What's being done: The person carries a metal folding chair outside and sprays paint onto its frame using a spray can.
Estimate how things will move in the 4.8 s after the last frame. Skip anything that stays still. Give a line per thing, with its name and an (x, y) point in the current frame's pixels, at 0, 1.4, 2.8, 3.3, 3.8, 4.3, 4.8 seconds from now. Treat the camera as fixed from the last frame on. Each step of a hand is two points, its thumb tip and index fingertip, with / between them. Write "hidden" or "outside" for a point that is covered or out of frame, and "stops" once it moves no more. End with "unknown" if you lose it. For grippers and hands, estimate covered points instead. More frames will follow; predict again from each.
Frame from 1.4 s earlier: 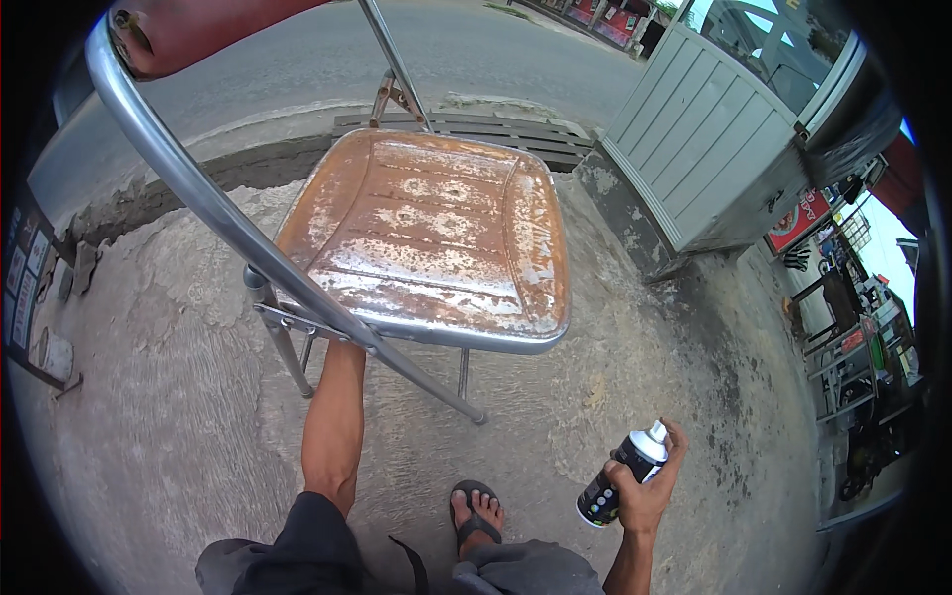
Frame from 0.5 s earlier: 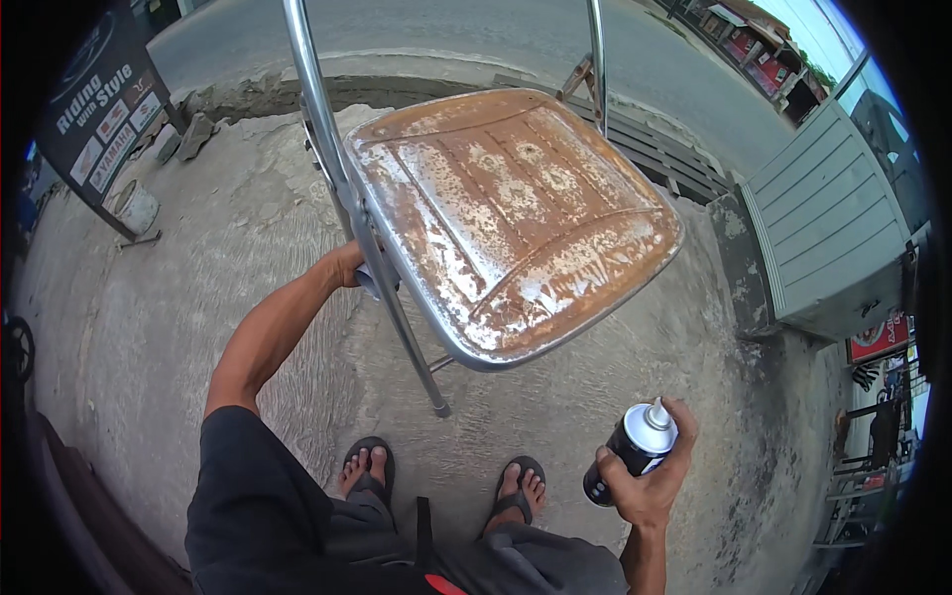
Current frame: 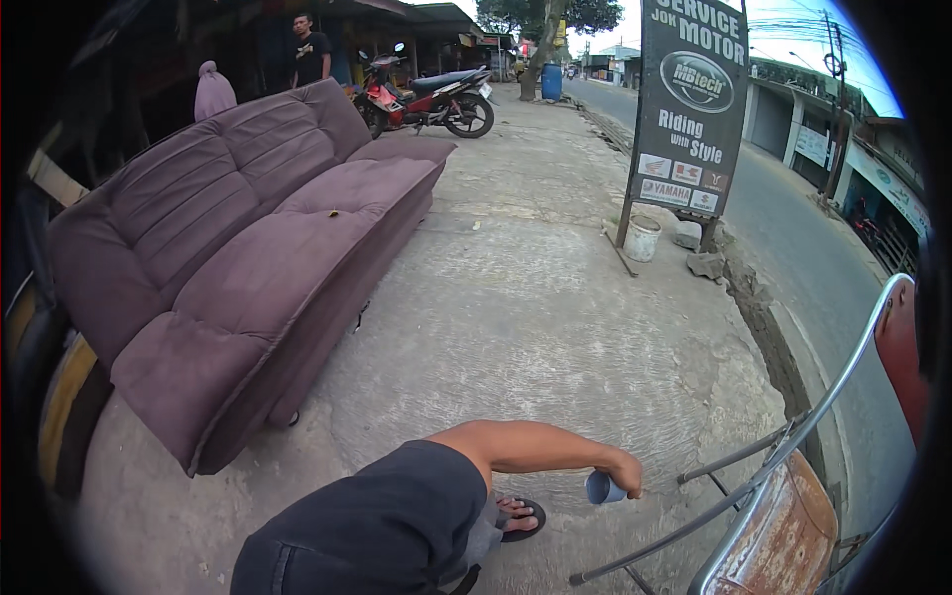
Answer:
metal folding chair with red backrest: (781, 528) (781, 528) (764, 558) (770, 592) hidden hidden hidden
gray spray can cap: (604, 486) (554, 393) hidden hidden hidden outside (700, 450)
left hand: (636, 496)/(627, 491) (582, 398)/(575, 396) (673, 525)/(683, 548) (697, 594)/outside outside outside (721, 468)/(717, 459)

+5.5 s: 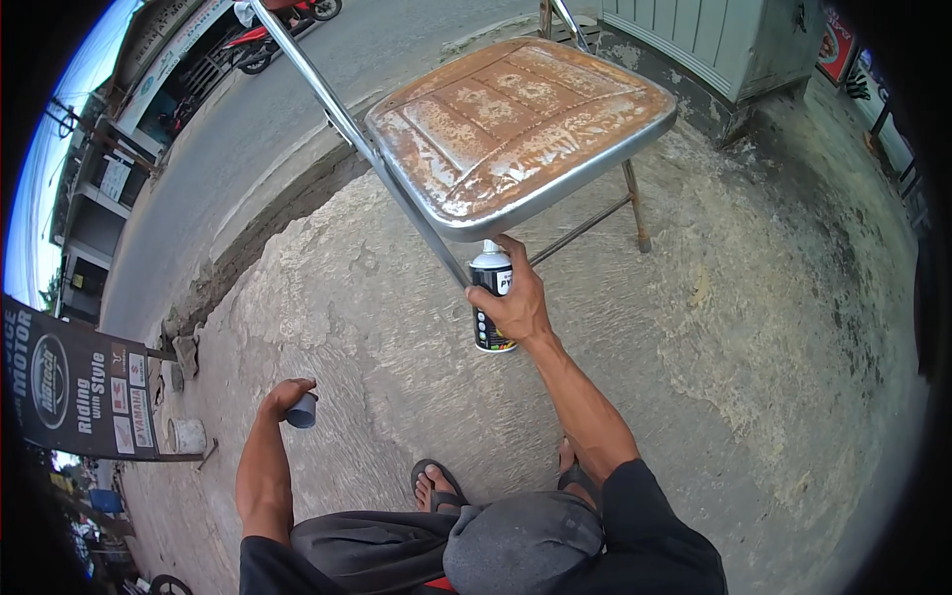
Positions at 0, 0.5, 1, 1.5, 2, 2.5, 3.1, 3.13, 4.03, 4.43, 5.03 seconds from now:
black and white spray paint can: (492, 299) (537, 334) (525, 341) (654, 238) (577, 314) (628, 217) (660, 280) (688, 284) (628, 278) (486, 347) (684, 228)
gray spray can cap: (300, 411) (308, 396) (295, 407) (283, 434) (272, 386) (266, 435) (262, 404) (267, 403) (295, 360) (294, 381) (359, 337)
left hand: (313, 381)/(315, 384) (322, 367)/(323, 371) (307, 380)/(307, 383) (292, 405)/(293, 410) (285, 355)/(287, 357) (276, 404)/(278, 408) (276, 371)/(277, 375) (284, 370)/(284, 375) (305, 331)/(306, 335) (307, 352)/(306, 362) (365, 313)/(364, 315)
right hand: (477, 289)/(500, 241) (523, 325)/(540, 274) (510, 336)/(524, 286) (640, 225)/(667, 194) (563, 307)/(584, 265) (619, 200)/(659, 175) (648, 278)/(668, 254) (680, 273)/(696, 264) (609, 265)/(662, 207) (477, 346)/(498, 262) (632, 215)/(642, 122)

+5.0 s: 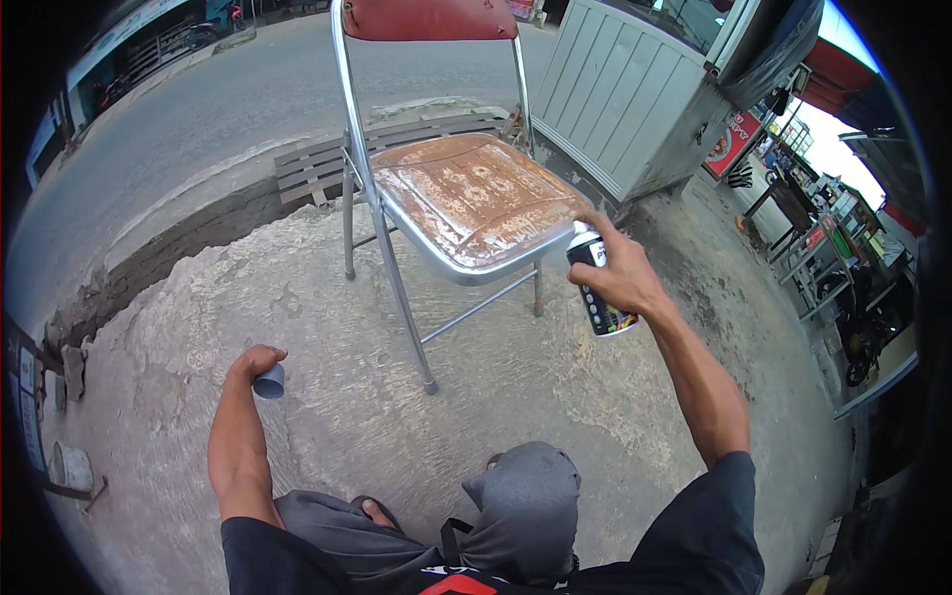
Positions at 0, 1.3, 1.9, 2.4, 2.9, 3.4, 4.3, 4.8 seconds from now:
black and white spray paint can: (599, 283) (472, 209) (555, 278) (543, 265) (582, 290) (567, 269) (550, 141) (638, 244)
gray spray can cap: (269, 381) (270, 399) (271, 392) (266, 393) (258, 391) (261, 396) (262, 411) (274, 393)
left hand: (279, 356)/(273, 359) (276, 369)/(273, 374) (278, 362)/(277, 368) (277, 365)/(274, 371) (272, 362)/(271, 368) (274, 369)/(270, 374) (270, 385)/(267, 391) (287, 366)/(284, 373)
right hand: (573, 274)/(577, 220) (444, 210)/(441, 162) (526, 278)/(515, 214) (515, 261)/(509, 202) (549, 289)/(532, 227) (538, 264)/(533, 198) (527, 126)/(542, 105) (625, 229)/(628, 191)

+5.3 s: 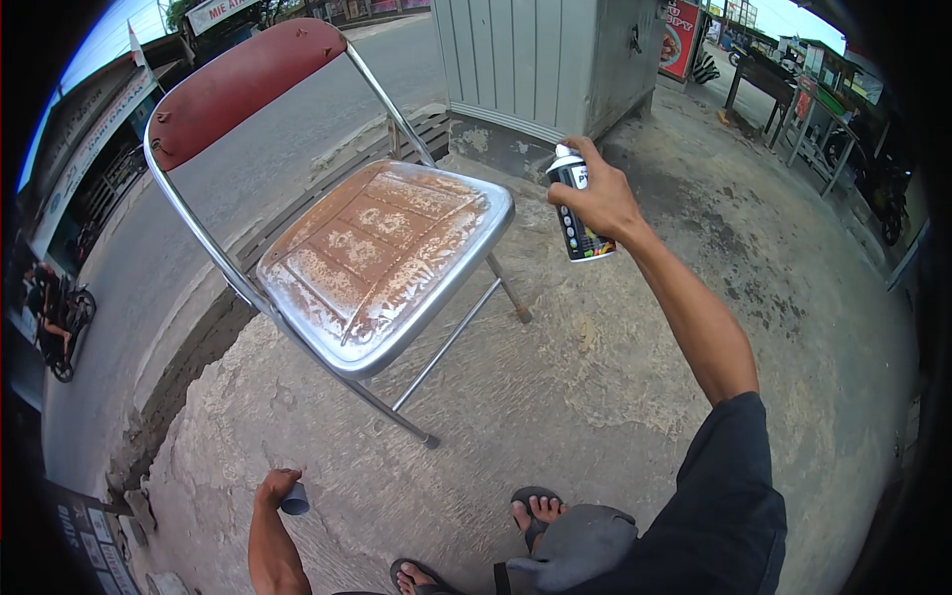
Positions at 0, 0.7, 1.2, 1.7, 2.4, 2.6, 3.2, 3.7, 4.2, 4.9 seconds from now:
metal folding chair with red backrest: (379, 256) (379, 256) (379, 256) (379, 256) (368, 257) (341, 267) (314, 310) stops
black and white spray paint can: (579, 205) (534, 334) (561, 293) (603, 343) (650, 364) (592, 418) (467, 250) (515, 399) (467, 267) (440, 176)
gray spray can cap: (293, 498) (355, 494) (362, 548) (444, 433) (380, 394) (320, 420) (270, 485) (224, 581) outside outside
left hand: (297, 475)/(297, 478) (389, 467)/(380, 457) (400, 525)/(389, 518) (442, 397)/(448, 379) (335, 366)/(355, 336) (271, 395)/(282, 370) (218, 456)/(235, 420) (226, 540)/(231, 546) outside (243, 592)/(231, 579)
right hand: (553, 201)/(565, 151) (521, 326)/(534, 264) (538, 287)/(570, 241) (606, 324)/(609, 301) (629, 356)/(640, 323) (577, 413)/(584, 364) (441, 253)/(455, 186) (503, 404)/(492, 346) (445, 265)/(443, 215) (412, 171)/(414, 119)

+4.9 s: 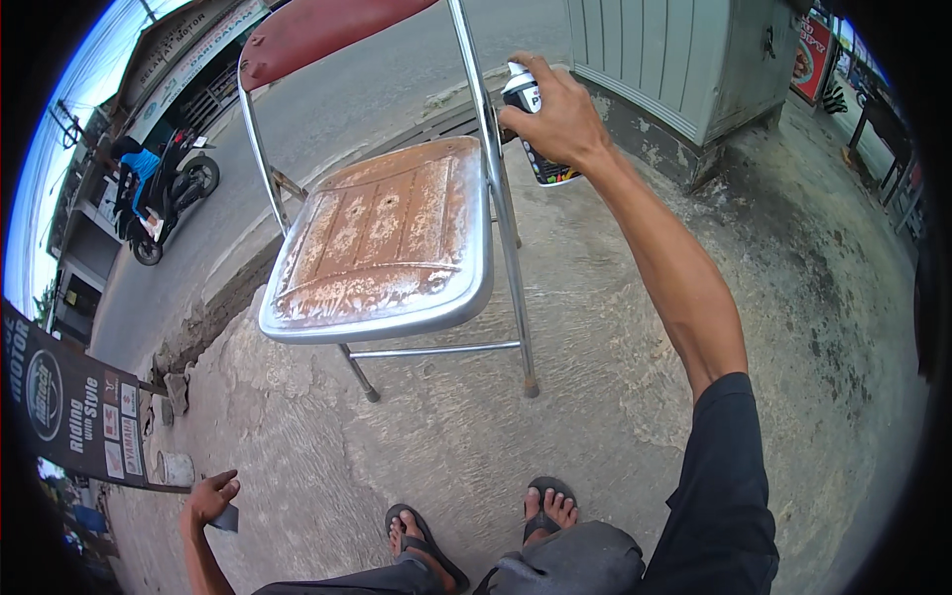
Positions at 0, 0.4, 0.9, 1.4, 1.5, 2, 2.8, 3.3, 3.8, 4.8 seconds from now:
black and white spray paint can: (538, 126) (556, 265) (517, 91) (576, 240) (561, 290) (552, 361) (567, 412) (563, 422) (519, 432) (400, 404)
left hand: (236, 489)/(232, 474) (282, 555)/(270, 526) (280, 555)/(276, 533) (282, 533)/(272, 499) (284, 530)/(273, 495) (294, 519)/(283, 476) (301, 527)/(292, 480) (314, 519)/(305, 473) (325, 510)/(318, 465) (319, 551)/(308, 500)
right hand: (506, 116)/(517, 62) (523, 251)/(508, 195) (481, 98)/(475, 49) (545, 249)/(554, 184) (538, 294)/(546, 236) (531, 362)/(550, 315) (550, 399)/(578, 366) (548, 409)/(575, 380) (515, 417)/(538, 386) (384, 394)/(399, 371)

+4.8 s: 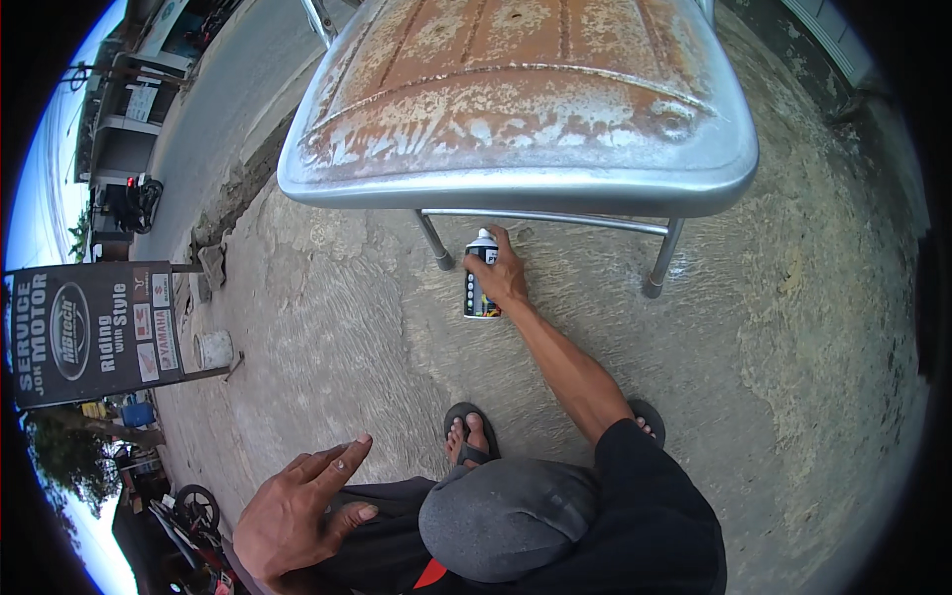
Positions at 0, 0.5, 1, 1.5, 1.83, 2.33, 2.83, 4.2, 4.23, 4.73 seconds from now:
black and white spray paint can: (482, 277) (487, 283) (464, 302) (454, 294) (467, 250) (442, 249) (467, 275) (462, 277) (460, 286) (466, 275)
left hand: (378, 518)/(362, 441) (389, 528)/(367, 443) (385, 523)/(363, 439) (380, 516)/(364, 440) (389, 514)/(374, 437) (388, 523)/(373, 444) (384, 523)/(366, 444) (398, 486)/(394, 411) (393, 489)/(388, 414) (394, 530)/(387, 447)
right hand: (463, 264)/(483, 234) (480, 257)/(507, 238) (458, 277)/(481, 249) (432, 281)/(453, 223) (441, 221)/(469, 179) (420, 220)/(447, 180) (442, 260)/(469, 205) (441, 287)/(445, 240) (441, 292)/(443, 246) (447, 272)/(455, 224)

